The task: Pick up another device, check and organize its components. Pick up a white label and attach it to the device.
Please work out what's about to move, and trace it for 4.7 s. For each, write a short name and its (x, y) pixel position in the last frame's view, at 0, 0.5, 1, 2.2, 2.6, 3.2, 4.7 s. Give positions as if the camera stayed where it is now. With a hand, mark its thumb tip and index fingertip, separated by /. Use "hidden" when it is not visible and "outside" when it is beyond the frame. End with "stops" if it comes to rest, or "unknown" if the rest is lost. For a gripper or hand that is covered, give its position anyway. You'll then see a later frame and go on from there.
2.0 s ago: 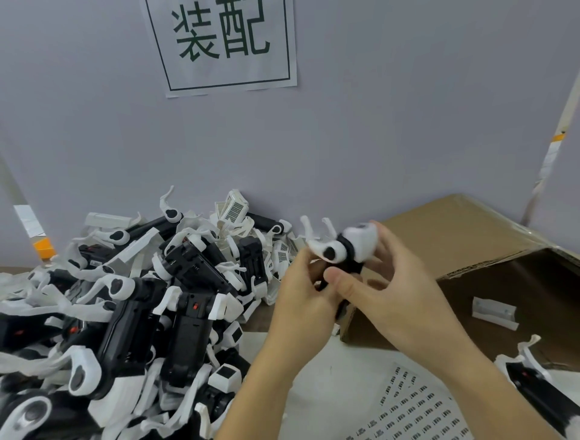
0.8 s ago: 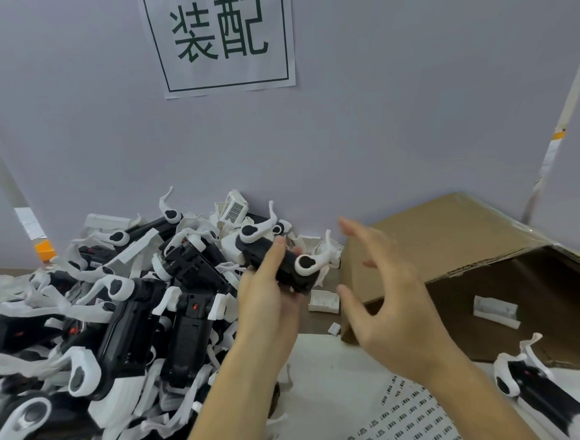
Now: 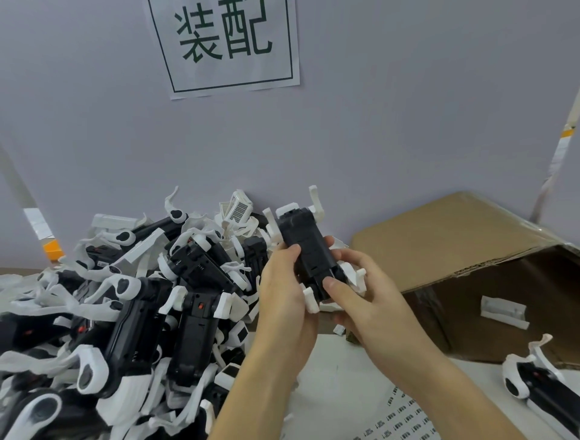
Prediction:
black and white robot dog toy: (311, 253) (316, 253) (318, 254) (291, 263) (322, 258) (285, 260) (335, 259)
white cover with grid label: (326, 302) (326, 302) (326, 302) (326, 302) (326, 302) (326, 302) (359, 260)
left hand: (298, 246)/(327, 237) (306, 247)/(329, 239) (308, 247)/(332, 238) (316, 251)/(311, 265) (319, 253)/(322, 250) (278, 249)/(293, 260) (330, 259)/(339, 251)
right hand: (321, 278)/(320, 257) (333, 292)/(321, 257) (330, 288)/(321, 259) (332, 279)/(328, 258) (346, 270)/(330, 263) (335, 299)/(321, 291) (341, 249)/(343, 234)

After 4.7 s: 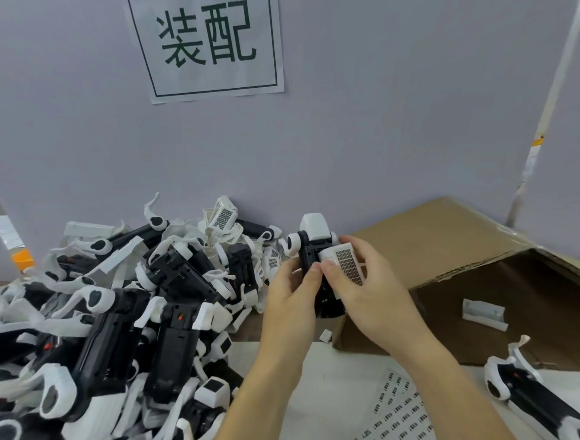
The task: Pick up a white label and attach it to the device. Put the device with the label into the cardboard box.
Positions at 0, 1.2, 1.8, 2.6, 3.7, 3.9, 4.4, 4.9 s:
black and white robot dog toy: (320, 265) (312, 264) (312, 266) (329, 262) (318, 258) (316, 261) (304, 269) (297, 255)
white cover with grid label: (343, 266) (317, 266) (315, 270) (331, 268) (315, 262) (312, 265) (302, 275) (304, 256)
left hand: (315, 265)/(323, 258) (304, 249)/(324, 244) (307, 251)/(328, 250) (331, 262)/(336, 246) (304, 261)/(323, 248) (305, 257)/(320, 251) (293, 251)/(313, 258) (290, 248)/(308, 250)
right hand: (325, 255)/(327, 240) (323, 250)/(327, 248) (325, 251)/(308, 253) (333, 243)/(305, 253) (316, 256)/(302, 250) (314, 261)/(303, 253) (307, 263)/(297, 257) (290, 294)/(302, 252)

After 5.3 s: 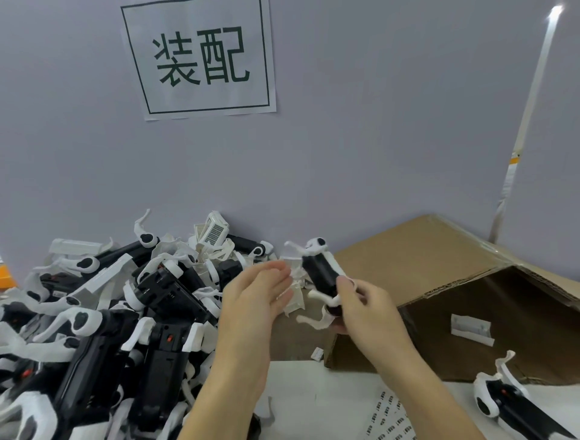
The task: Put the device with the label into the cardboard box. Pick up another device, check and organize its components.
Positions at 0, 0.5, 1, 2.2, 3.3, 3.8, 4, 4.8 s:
black and white robot dog toy: (324, 281) (389, 223) (553, 258) hidden hidden hidden hidden hidden
black and white robot dog toy: (227, 274) (227, 274) (227, 274) (211, 271) (285, 277) (267, 270) (274, 271) (290, 281)
left hand: (276, 274)/(290, 265) (255, 280)/(267, 266) (249, 287)/(263, 270) (298, 369)/(293, 358) (299, 283)/(307, 312) (275, 262)/(288, 263) (280, 263)/(297, 272) (298, 264)/(308, 272)
right hand: (335, 279)/(330, 304) (395, 227)/(383, 220) (338, 280)/(321, 279) (223, 276)/(219, 253) (326, 252)/(321, 260) (304, 278)/(298, 315) (290, 294)/(300, 281) (275, 323)/(294, 298)

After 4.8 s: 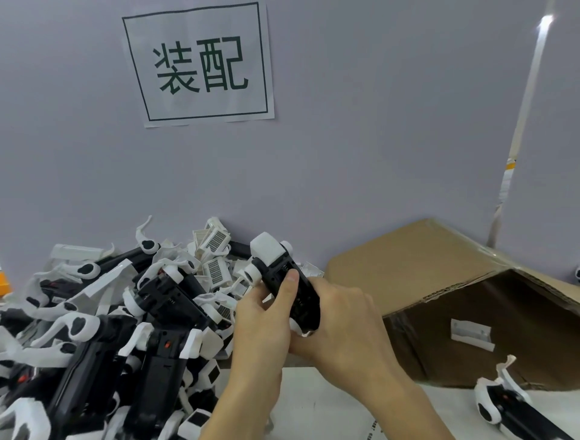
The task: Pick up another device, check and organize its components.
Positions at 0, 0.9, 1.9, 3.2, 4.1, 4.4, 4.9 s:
black and white robot dog toy: (285, 283) (318, 283) (260, 295) (279, 286) (286, 284) (278, 282) (247, 293)
left hand: (296, 268)/(306, 276) (323, 311)/(341, 289) (244, 282)/(269, 283) (264, 275)/(284, 270) (272, 271)/(288, 267) (271, 264)/(276, 259) (276, 267)/(273, 292)
right hand: (273, 328)/(292, 302) (289, 279)/(308, 274) (320, 270)/(323, 253) (293, 320)/(275, 288) (294, 316)/(280, 294) (292, 305)/(284, 279) (328, 285)/(325, 268)

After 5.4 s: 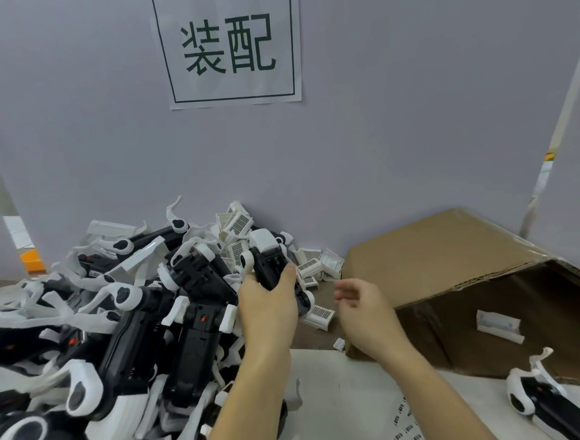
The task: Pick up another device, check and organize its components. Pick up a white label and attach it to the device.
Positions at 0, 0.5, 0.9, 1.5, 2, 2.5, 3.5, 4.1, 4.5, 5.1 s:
black and white robot dog toy: (276, 270) (275, 268) (279, 269) (316, 275) (319, 271) (321, 270) (329, 271) (333, 271) (327, 275) (332, 271)
white cover with grid label: (318, 317) (315, 296) (313, 281) (356, 263) (331, 268) (329, 271) (334, 274) (336, 276) (330, 277) (336, 273)
left hand: (289, 260)/(289, 268) (291, 268)/(290, 271) (292, 267)/(290, 270) (317, 274)/(324, 265) (321, 262)/(329, 254) (315, 259)/(329, 248) (318, 254)/(335, 249) (332, 261)/(343, 252) (317, 248)/(341, 255) (322, 250)/(345, 251)
right hand: (343, 300)/(329, 284) (318, 334)/(318, 312) (305, 296)/(307, 287) (350, 260)/(350, 255) (317, 275)/(331, 266) (316, 284)/(330, 261) (331, 282)/(341, 275) (349, 259)/(333, 265) (331, 252)/(304, 268) (339, 242)/(306, 257)

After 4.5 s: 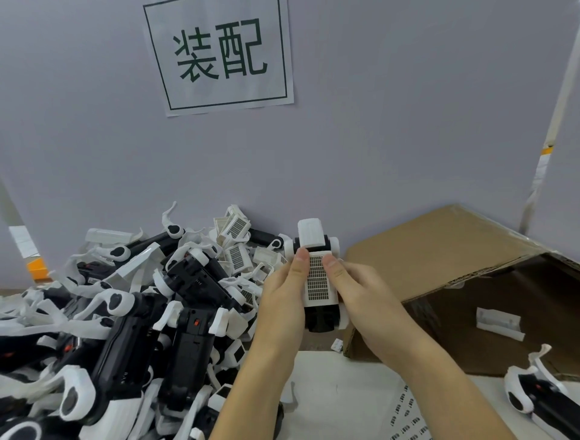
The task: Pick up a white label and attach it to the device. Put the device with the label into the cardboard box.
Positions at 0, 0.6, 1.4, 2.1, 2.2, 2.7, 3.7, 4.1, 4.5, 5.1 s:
black and white robot dog toy: (317, 276) (321, 272) (324, 274) (323, 269) (326, 269) (327, 269) (310, 263) (295, 257) (292, 257) (290, 259)
white cover with grid label: (318, 279) (323, 275) (325, 276) (324, 267) (326, 266) (326, 262) (307, 258) hidden hidden hidden
left hand: (306, 250)/(332, 256) (310, 252)/(335, 252) (310, 247)/(340, 268) (316, 259)/(332, 256) (321, 263)/(334, 256) (330, 267)/(336, 257) (296, 268)/(312, 260) (287, 251)/(307, 247) (291, 250)/(322, 252) (295, 250)/(317, 250)
right hand: (321, 253)/(296, 270) (327, 243)/(296, 259) (325, 245)/(304, 256) (330, 251)/(303, 262) (331, 261)/(307, 258) (334, 262)/(314, 259) (370, 244)/(354, 239) (348, 278)/(327, 259) (311, 275)/(301, 252) (303, 284)/(285, 262)

